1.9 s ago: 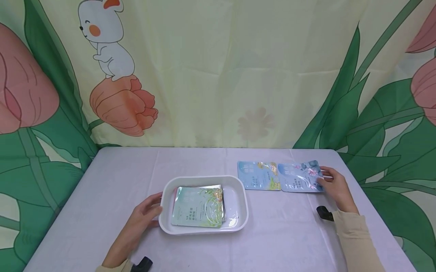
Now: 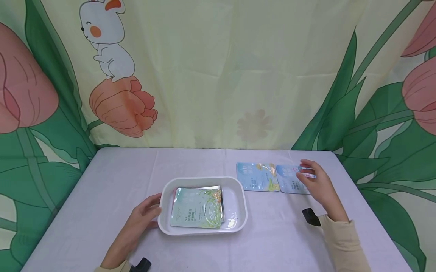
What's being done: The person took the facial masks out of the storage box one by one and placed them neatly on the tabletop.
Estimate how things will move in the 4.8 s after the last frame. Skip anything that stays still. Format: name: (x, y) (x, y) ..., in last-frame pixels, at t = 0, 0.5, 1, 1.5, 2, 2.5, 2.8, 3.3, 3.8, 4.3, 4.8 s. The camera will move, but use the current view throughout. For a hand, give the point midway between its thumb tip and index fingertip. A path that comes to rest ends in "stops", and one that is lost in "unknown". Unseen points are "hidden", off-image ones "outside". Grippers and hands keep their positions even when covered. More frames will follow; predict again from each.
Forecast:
right hand: (302, 167) (291, 169) (277, 173) (262, 180) (250, 185) (238, 190) (231, 193) (223, 200) (220, 204) (219, 210) (217, 208)

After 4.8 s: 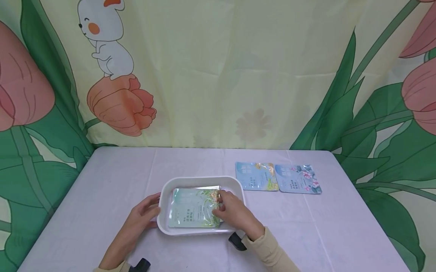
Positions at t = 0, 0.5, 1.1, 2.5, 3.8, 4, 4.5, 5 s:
green mask packet: (194, 208) (193, 208) (192, 209) (194, 207) (219, 191) (224, 189) (236, 185) (245, 182)
right hand: (216, 207) (216, 204) (212, 204) (214, 194) (241, 181) (247, 180) (259, 177) (268, 175)

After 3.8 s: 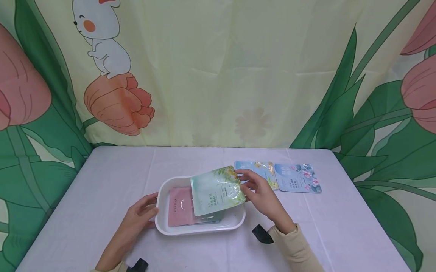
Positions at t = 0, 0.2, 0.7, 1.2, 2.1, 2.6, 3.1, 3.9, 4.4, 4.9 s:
green mask packet: (217, 191) (223, 189) (235, 185) (245, 181) (261, 181) (270, 180) (272, 186) (267, 200) (265, 204) (264, 204)
right hand: (240, 181) (245, 179) (258, 177) (267, 175) (286, 175) (295, 174) (297, 179) (289, 194) (285, 201) (287, 199)

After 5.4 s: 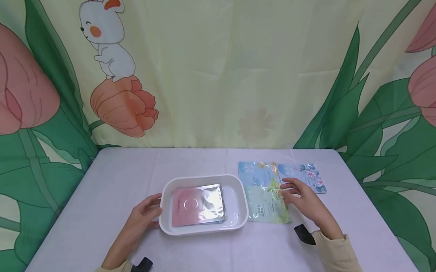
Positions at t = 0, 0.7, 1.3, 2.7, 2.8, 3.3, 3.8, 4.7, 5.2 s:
right hand: (283, 188) (260, 180) (241, 187) (222, 197) (221, 198) (219, 201) (218, 201) (216, 197) (219, 192)

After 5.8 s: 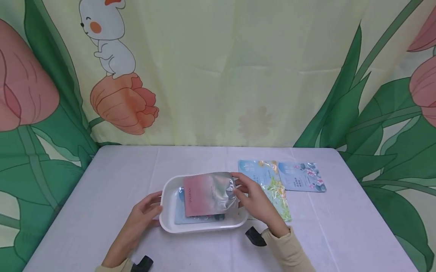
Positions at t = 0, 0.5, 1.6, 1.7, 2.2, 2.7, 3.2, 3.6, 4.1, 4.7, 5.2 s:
pink and silver mask packet: (211, 194) (221, 190) (248, 186) (251, 186) (260, 186) (270, 185) (282, 185) (289, 185) (299, 185) (305, 189) (309, 194)
right hand: (233, 184) (245, 181) (273, 177) (275, 177) (285, 177) (297, 177) (308, 178) (316, 179) (325, 179) (332, 183) (335, 188)

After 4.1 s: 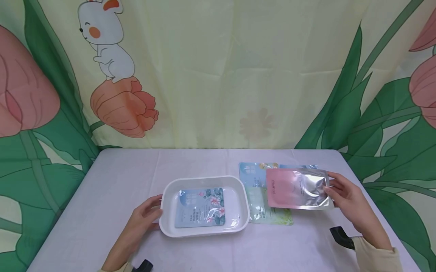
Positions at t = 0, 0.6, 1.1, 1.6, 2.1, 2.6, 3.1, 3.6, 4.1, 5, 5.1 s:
pink and silver mask packet: (299, 189) (305, 193) (310, 198) (311, 202) (311, 203) (308, 205) stops
right hand: (327, 181) (334, 186) (337, 191) (340, 194) (339, 197) (337, 194) (327, 189) (312, 184) (295, 183) (267, 186) (262, 188)

